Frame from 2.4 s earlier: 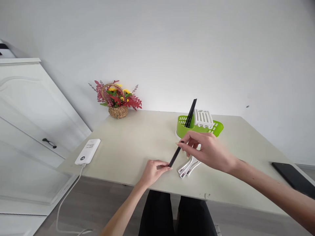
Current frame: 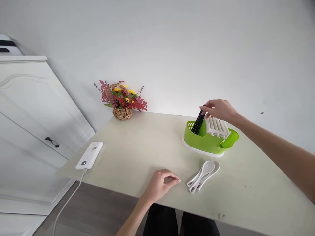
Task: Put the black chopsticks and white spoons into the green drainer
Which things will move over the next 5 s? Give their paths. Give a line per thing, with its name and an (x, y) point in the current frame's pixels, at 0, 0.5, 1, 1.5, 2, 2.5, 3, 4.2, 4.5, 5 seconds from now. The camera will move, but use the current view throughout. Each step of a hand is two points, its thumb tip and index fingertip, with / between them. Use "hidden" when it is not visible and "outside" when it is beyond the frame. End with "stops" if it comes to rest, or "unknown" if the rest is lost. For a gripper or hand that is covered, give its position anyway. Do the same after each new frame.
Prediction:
white spoon: (209, 176) (209, 176) (209, 176) (209, 176) (209, 176) (219, 181) (219, 181) (228, 189) (228, 189) (222, 171)
right hand: (199, 107)/(203, 111) (201, 104)/(202, 103) (207, 125)/(207, 128) (222, 166)/(215, 164) (229, 172)/(215, 161) (226, 173)/(218, 169) (227, 175)/(218, 169) (238, 183)/(229, 179) (237, 185)/(231, 181) (234, 167)/(225, 164)

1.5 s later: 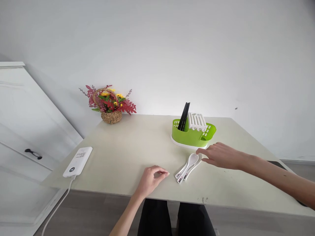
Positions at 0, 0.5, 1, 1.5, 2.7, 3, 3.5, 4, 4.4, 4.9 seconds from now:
white spoon: (194, 167) (194, 167) (199, 169) (199, 170) (208, 176) (208, 176) (200, 159) (198, 118) (190, 118) (183, 125)
right hand: (203, 157)/(198, 156) (210, 162)/(199, 154) (209, 163)/(203, 161) (209, 165)/(202, 161) (218, 171)/(211, 168) (216, 172)/(213, 170) (212, 156)/(206, 155) (207, 118)/(209, 118) (198, 115)/(201, 115) (194, 123)/(189, 125)

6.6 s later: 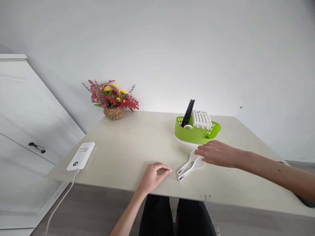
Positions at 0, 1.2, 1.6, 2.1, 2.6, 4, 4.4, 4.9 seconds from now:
white spoon: (193, 168) (196, 171) (197, 170) (189, 160) (180, 159) (172, 143) (179, 131) (179, 119)
left hand: (171, 170)/(172, 173) (172, 169)/(173, 172) (172, 169)/(173, 172) (170, 167)/(172, 166) (174, 159)/(173, 159) (169, 128)/(165, 137) (165, 134)/(166, 141) (164, 148)/(162, 155)
right hand: (203, 156)/(199, 157) (206, 167)/(200, 166) (208, 166)/(204, 167) (201, 158)/(197, 158) (189, 165)/(185, 159) (178, 143)/(177, 156) (181, 128)/(180, 145) (181, 112)/(177, 122)

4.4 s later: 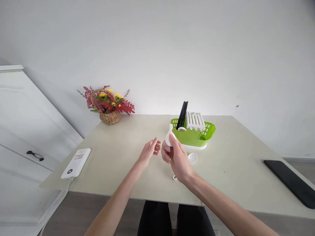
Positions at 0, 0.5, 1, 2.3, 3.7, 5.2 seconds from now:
white spoon: (169, 136) (171, 123) (173, 126) stops
white spoon: (191, 159) (191, 159) (191, 159) (188, 157) (168, 104) (170, 121)
left hand: (159, 138)/(161, 146) (158, 153)/(157, 160) (158, 153)/(158, 159) (191, 161)/(185, 153) (166, 104)/(158, 98) (155, 119)/(157, 119)
right hand: (171, 134)/(170, 151) (172, 116)/(169, 126) (176, 116)/(174, 126) (220, 168)/(223, 180) (217, 170)/(220, 181) (215, 170)/(219, 182)

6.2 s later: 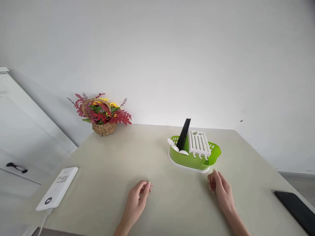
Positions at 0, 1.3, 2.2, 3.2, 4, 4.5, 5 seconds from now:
green utensil drainer: (193, 156) (219, 146) (222, 146) stops
right hand: (214, 172)/(212, 181) (231, 155)/(230, 153) (226, 182)/(223, 180) stops

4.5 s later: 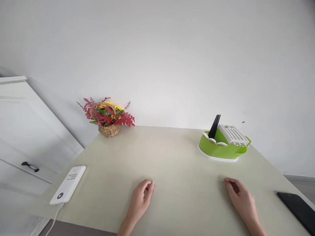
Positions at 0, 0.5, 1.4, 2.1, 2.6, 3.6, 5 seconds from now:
green utensil drainer: (223, 146) (223, 146) (223, 146) (223, 146) (223, 146) (218, 147) (176, 156)
right hand: (227, 183)/(225, 182) (227, 183)/(225, 182) (228, 183)/(225, 181) (229, 183)/(226, 181) (231, 175)/(244, 164) (226, 168)/(230, 155) (186, 181)/(185, 164)

